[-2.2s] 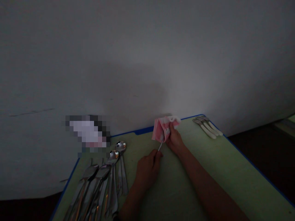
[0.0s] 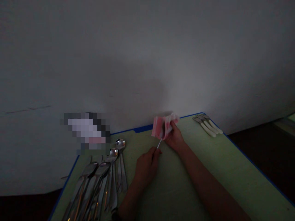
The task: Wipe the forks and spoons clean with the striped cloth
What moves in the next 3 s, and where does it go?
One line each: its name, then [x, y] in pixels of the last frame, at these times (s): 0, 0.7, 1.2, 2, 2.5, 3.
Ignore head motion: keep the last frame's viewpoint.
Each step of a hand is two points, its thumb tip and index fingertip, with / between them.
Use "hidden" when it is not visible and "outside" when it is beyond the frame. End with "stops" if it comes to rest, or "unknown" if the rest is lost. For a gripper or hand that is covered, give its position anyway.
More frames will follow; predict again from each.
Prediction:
right hand: [170, 121]/[166, 121] [162, 129]/[162, 126] [162, 128]/[161, 126] [162, 129]/[161, 126] [164, 125]/[161, 124] [163, 124]/[161, 124]

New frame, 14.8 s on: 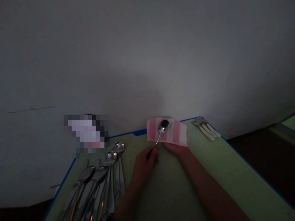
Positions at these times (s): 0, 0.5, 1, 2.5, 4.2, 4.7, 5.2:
long-handled metal spoon: [158, 141] [157, 140] [157, 141] [154, 149] [132, 145] [131, 143] [143, 150]
pink and white striped cloth: hidden [167, 133] hidden [159, 135] hidden hidden [169, 131]
left hand: [157, 149]/[159, 151] [157, 149]/[160, 156] [158, 150]/[162, 155] [154, 152]/[158, 161] [114, 173]/[116, 159] [106, 171]/[109, 158] [129, 190]/[138, 165]

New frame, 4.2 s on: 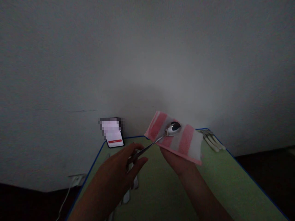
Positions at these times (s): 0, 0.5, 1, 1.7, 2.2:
long-handled metal spoon: [154, 142] [155, 141] [162, 146] [169, 150] [165, 146]
pink and white striped cloth: hidden hidden [180, 136] [186, 133] [183, 132]
left hand: [145, 157]/[143, 151] [142, 154]/[142, 148] [155, 168]/[158, 156] [167, 190]/[165, 180] [162, 171]/[159, 177]

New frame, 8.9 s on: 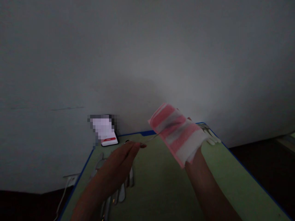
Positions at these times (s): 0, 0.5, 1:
long-handled metal spoon: [154, 138] [153, 136] [149, 133]
left hand: [140, 146]/[146, 149] [140, 146]/[140, 147] [139, 145]/[140, 147]

